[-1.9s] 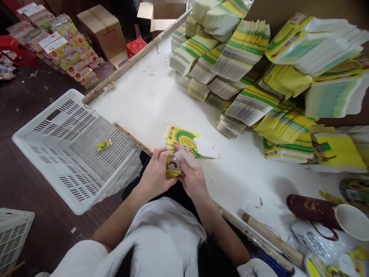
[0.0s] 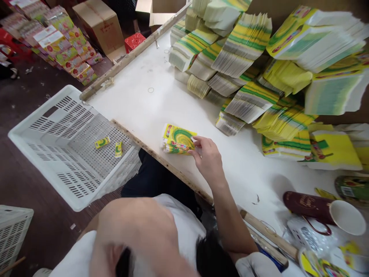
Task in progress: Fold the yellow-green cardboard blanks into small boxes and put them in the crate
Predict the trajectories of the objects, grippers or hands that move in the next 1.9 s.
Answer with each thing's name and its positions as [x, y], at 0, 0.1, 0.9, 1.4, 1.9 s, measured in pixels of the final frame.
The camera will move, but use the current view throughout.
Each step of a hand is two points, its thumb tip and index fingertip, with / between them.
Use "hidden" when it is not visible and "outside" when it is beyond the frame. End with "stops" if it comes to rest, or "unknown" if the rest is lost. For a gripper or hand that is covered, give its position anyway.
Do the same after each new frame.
yellow-green cardboard box blank: [180, 137] [181, 137] [184, 137] [160, 153] [151, 157]
right hand: [192, 149]/[191, 140] [192, 149]/[193, 139] [195, 149]/[198, 141] [174, 166]/[181, 155] [160, 176]/[166, 156]

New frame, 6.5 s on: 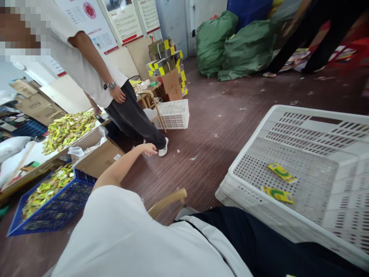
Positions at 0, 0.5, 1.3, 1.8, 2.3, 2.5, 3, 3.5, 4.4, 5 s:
yellow-green cardboard box blank: hidden hidden outside outside outside outside outside [313, 151] [306, 152] [306, 152]
left hand: [158, 154]/[155, 154] [186, 159]/[185, 158] outside unknown

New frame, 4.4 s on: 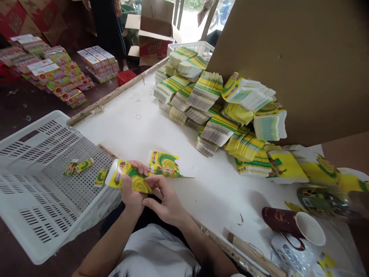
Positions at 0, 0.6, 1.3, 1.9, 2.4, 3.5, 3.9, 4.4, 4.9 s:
yellow-green cardboard box blank: [131, 178] [153, 184] [160, 184] [154, 175] [137, 177] [87, 167] stops
yellow-green cardboard box blank: [165, 163] [165, 163] [165, 163] [165, 163] [165, 163] [167, 164] [138, 189] [145, 185] [146, 199]
left hand: [123, 175]/[137, 169] [117, 195]/[121, 156] [157, 192]/[161, 176] [148, 184]/[143, 167] [125, 170]/[129, 159] [89, 168]/[102, 163] [140, 183]/[148, 168] [138, 183]/[142, 175] [159, 210]/[156, 173]
right hand: [141, 202]/[145, 184] [173, 180]/[164, 179] [160, 178]/[150, 162] [168, 175]/[163, 164] [150, 185]/[145, 175] [176, 173]/[175, 166] [155, 196]/[162, 184] [158, 187]/[158, 184] [162, 196]/[150, 195]

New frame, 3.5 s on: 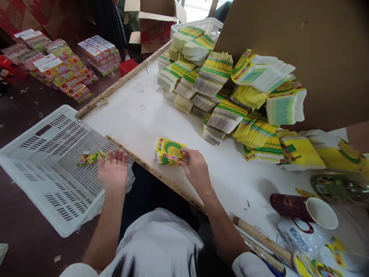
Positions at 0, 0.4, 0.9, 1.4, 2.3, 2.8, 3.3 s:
yellow-green cardboard box blank: [172, 150] [144, 170] [151, 167] [152, 178] [159, 172] [140, 174] [86, 163]
left hand: [99, 157]/[110, 153] [147, 167]/[154, 155] [144, 168]/[148, 162] [166, 193]/[161, 159] [164, 175]/[151, 151] [122, 159]/[131, 155] [100, 155]/[72, 154]
right hand: [181, 161]/[181, 153] [161, 180]/[168, 169] [164, 172]/[164, 170] [168, 180]/[157, 178] [169, 171]/[162, 156] [156, 184]/[151, 172] [180, 161]/[182, 150]

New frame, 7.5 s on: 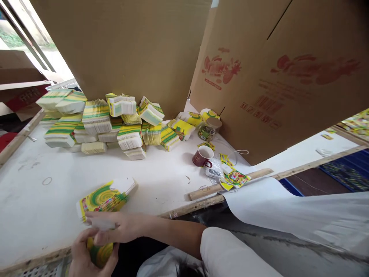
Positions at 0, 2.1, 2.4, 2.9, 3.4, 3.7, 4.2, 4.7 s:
yellow-green cardboard box blank: [100, 245] hidden outside stops
yellow-green cardboard box blank: [105, 195] [74, 260] [60, 274] [90, 239] [111, 236] [104, 248] [79, 258] [79, 267]
right hand: [87, 258]/[81, 221] [95, 253]/[94, 226] outside/[83, 258] [107, 232]/[90, 250] [94, 244]/[86, 226] [96, 259]/[76, 243] [95, 262]/[77, 244] [92, 274]/[79, 263]

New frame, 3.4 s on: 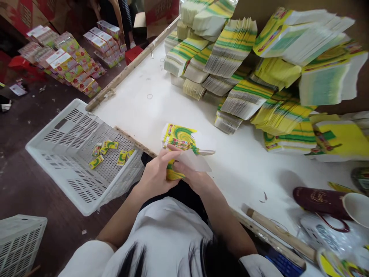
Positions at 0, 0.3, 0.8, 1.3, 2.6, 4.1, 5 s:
yellow-green cardboard box blank: [180, 165] [172, 167] [158, 158] [155, 161] [94, 174] stops
yellow-green cardboard box blank: [182, 136] [182, 136] [182, 136] [182, 136] [165, 159] [186, 168] [156, 160]
left hand: [176, 175]/[179, 154] [176, 175]/[173, 152] [135, 144]/[138, 140] [133, 149]/[143, 148] unknown
right hand: [175, 161]/[170, 144] [171, 171]/[166, 149] [168, 171]/[166, 151] [165, 176]/[161, 162] [169, 174]/[175, 161] [176, 173]/[174, 147] [165, 177]/[162, 160]

